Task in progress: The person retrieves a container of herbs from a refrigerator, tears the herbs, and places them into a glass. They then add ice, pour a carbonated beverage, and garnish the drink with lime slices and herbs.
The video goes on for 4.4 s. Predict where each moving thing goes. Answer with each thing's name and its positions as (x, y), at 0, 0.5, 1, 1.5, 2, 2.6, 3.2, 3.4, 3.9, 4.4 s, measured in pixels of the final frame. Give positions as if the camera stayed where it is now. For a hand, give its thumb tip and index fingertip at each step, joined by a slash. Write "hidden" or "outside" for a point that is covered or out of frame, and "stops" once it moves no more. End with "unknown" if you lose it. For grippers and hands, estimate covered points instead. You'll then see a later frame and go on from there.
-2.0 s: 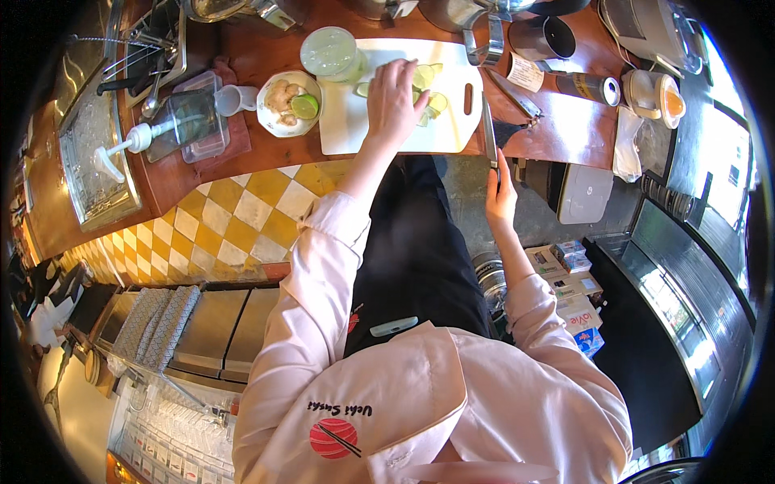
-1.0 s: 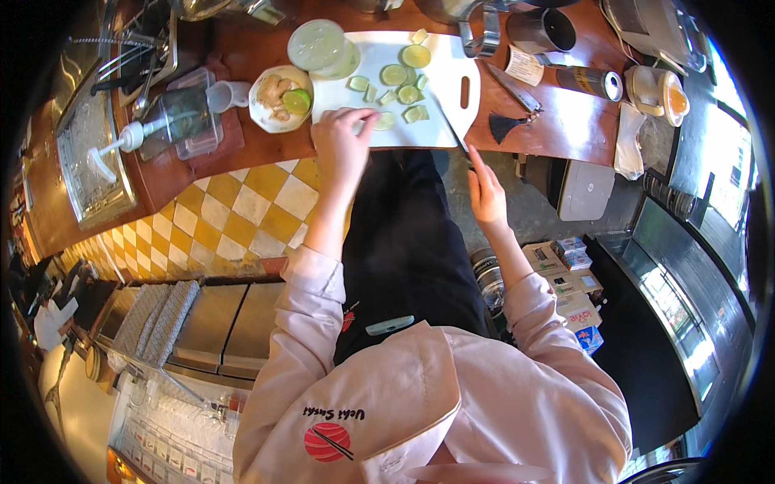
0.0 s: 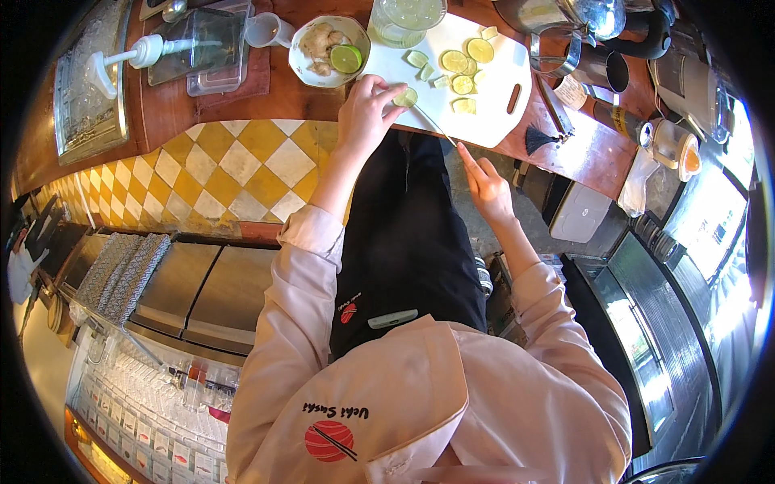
black-handled knife: (437, 127) (434, 127) (434, 127) (435, 127) (436, 126) (447, 133) (437, 128) (436, 127) (434, 128) (530, 129)
right hand: (469, 170)/(460, 146) (466, 171)/(458, 147) (465, 173)/(457, 148) (466, 173)/(458, 148) (468, 172)/(456, 146) (477, 177)/(467, 150) (465, 173)/(457, 146) (465, 170)/(456, 144) (464, 174)/(453, 146) (522, 157)/(535, 144)

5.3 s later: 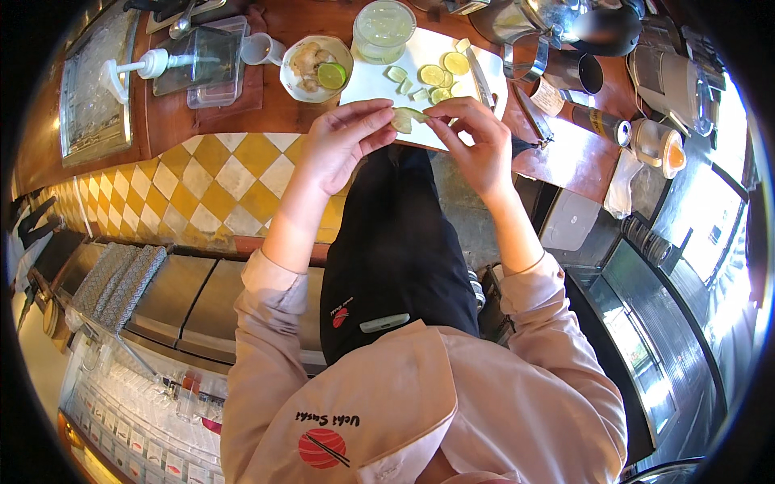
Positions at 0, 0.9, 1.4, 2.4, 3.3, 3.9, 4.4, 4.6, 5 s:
thin lime slice: (408, 117) (385, 35) (398, 51) (385, 54) (387, 26) (411, 15) stops
left hand: (379, 114)/(387, 104) (356, 30)/(365, 27) (367, 53)/(374, 43) (359, 49)/(373, 51) (367, 30)/(365, 21) (391, 21)/(390, 10) (400, 4)/outside (402, 8)/(397, 2) (405, 15)/(398, 0)
right hand: (430, 124)/(430, 112) (414, 43)/(413, 31) (423, 45)/(397, 49) (423, 50)/(421, 36) (410, 29)/(409, 21) (434, 37)/(434, 25) (430, 34)/(435, 18) (434, 29)/(436, 13) (431, 28)/(433, 11)

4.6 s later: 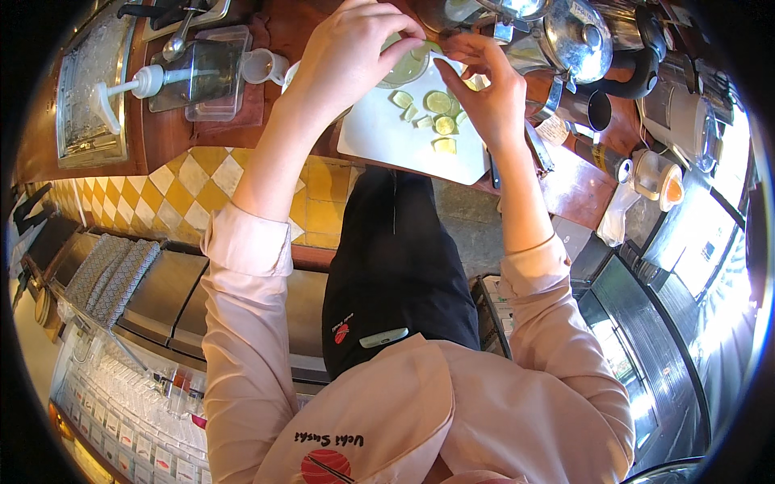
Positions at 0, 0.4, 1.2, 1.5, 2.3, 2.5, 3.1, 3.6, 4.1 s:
black-handled knife: (492, 161) (492, 161) (492, 161) (492, 161) (465, 176) (437, 168) (412, 172) (409, 169) (426, 189)
thin lime slice: (427, 48) (425, 49) (481, 122) stops
round lime slice: (437, 103) (437, 103) (437, 103) (437, 103) (383, 134) (384, 132) (391, 137) stops
left hand: (417, 40)/(412, 33) (420, 49)/(413, 30) (440, 134)/(446, 122) (435, 106)/(448, 88) (380, 147)/(379, 121) (379, 144)/(381, 122) (386, 147)/(385, 127) stops
right hand: (448, 61)/(452, 45) (445, 60)/(449, 42) (496, 123)/(496, 117) (490, 134)/(492, 129) (459, 210)/(468, 200) (438, 202)/(443, 187) (433, 215)/(427, 188) (432, 216)/(422, 187) (448, 227)/(446, 199)

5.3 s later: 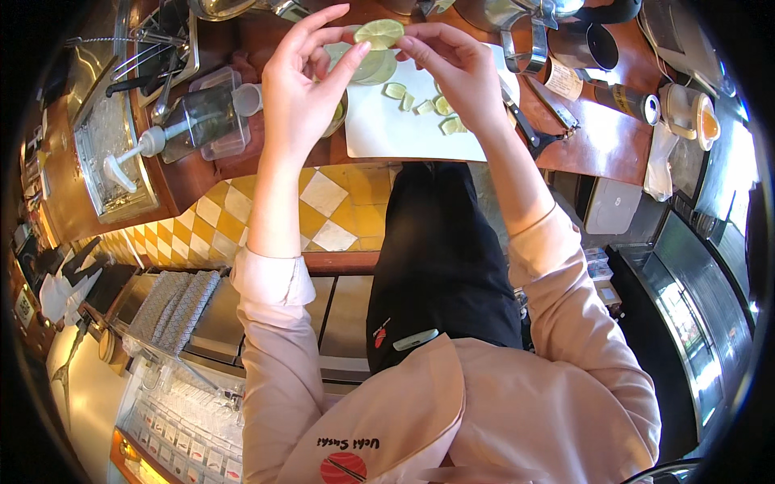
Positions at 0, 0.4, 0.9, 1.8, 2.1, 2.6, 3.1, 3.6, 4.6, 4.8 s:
mint sprig: hidden hidden hidden hidden (436, 416) (444, 414) (450, 403) (308, 415) (357, 293) (351, 44)
left hand: (365, 49)/(348, 8) (366, 38)/(361, 2) (364, 42)/(368, 16) (334, 285)/(319, 275) (425, 326)/(430, 319) (442, 402)/(443, 397) (450, 396)/(454, 392) (318, 411)/(313, 403) (364, 227)/(367, 211) (342, 173)/(333, 166)
right hand: (405, 48)/(398, 35) (399, 39)/(398, 29) (398, 46)/(399, 32) (528, 206)/(527, 198) (474, 180)/(473, 173) (359, 284)/(360, 277) (338, 301)/(336, 296) (343, 386)/(329, 376) (412, 240)/(406, 213) (412, 48)/(417, 30)

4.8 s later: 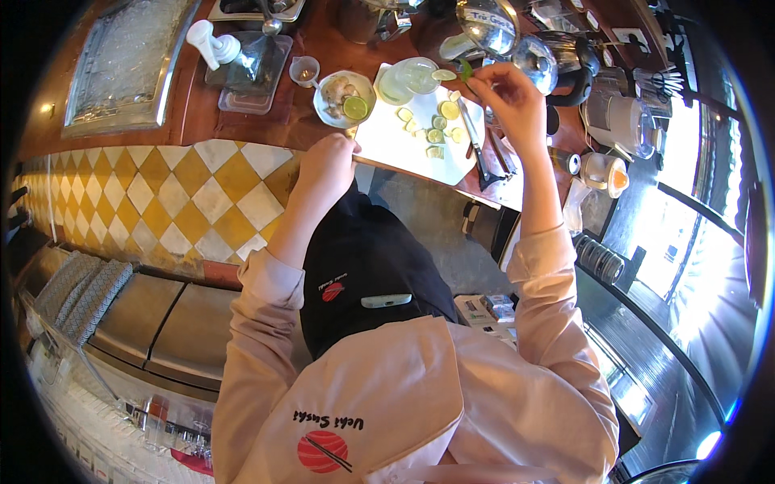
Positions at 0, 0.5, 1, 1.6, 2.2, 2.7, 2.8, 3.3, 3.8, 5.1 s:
mint sprig: (465, 71) (430, 50) (430, 61) hidden hidden (433, 69) (432, 70) (434, 69) (435, 66) (420, 53)
left hand: (363, 155)/(355, 148) (366, 129)/(358, 119) (379, 98)/(376, 92) (431, 56)/(439, 50) (427, 59)/(431, 55) (425, 63)/(443, 45) (424, 63)/(441, 46) (422, 66)/(431, 60) (423, 62)/(430, 57) (412, 57)/(409, 53)
right hand: (472, 87)/(477, 79) (444, 61)/(446, 53) (444, 64)/(445, 54) (472, 71)/(469, 61) (466, 83)/(466, 73) (455, 80)/(455, 70) (456, 79)/(455, 69) (456, 79)/(455, 67) (460, 84)/(465, 67) (450, 83)/(447, 76)

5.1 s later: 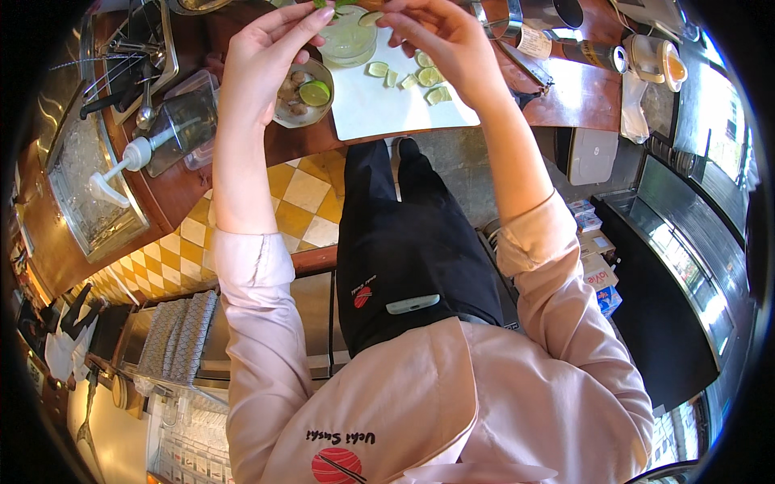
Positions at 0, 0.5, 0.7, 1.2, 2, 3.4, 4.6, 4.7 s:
round lime slice: (371, 18) (371, 18) (371, 18) (371, 18) (392, 22) (655, 257) (638, 121) (638, 121)
mint sprig: (329, 6) (357, 17) (361, 13) (358, 14) (366, 22) (658, 248) (637, 106) (637, 106)
tall drinking glass: (348, 38) (348, 38) (348, 38) (348, 38) (361, 41) (631, 234) (609, 96) (609, 96)
bunch of lime scraps: (408, 81) (408, 81) (408, 81) (408, 81) (408, 81) (417, 84) (386, 68) (390, 67)
left hand: (319, 19)/(322, 12) (346, 25)/(337, 16) (345, 21)/(340, 10) (341, 21)/(345, 4) (293, 202)/(289, 190) (420, 65)/(361, 53) (341, 57)/(348, 57) (351, 61)/(355, 55)
right hand: (393, 21)/(388, 12) (416, 13)/(415, 4) (407, 15)/(408, 4) (410, 15)/(407, 3) (340, 68)/(358, 28) (606, 220)/(620, 214) (529, 101)/(549, 91) (492, 95)/(504, 77)

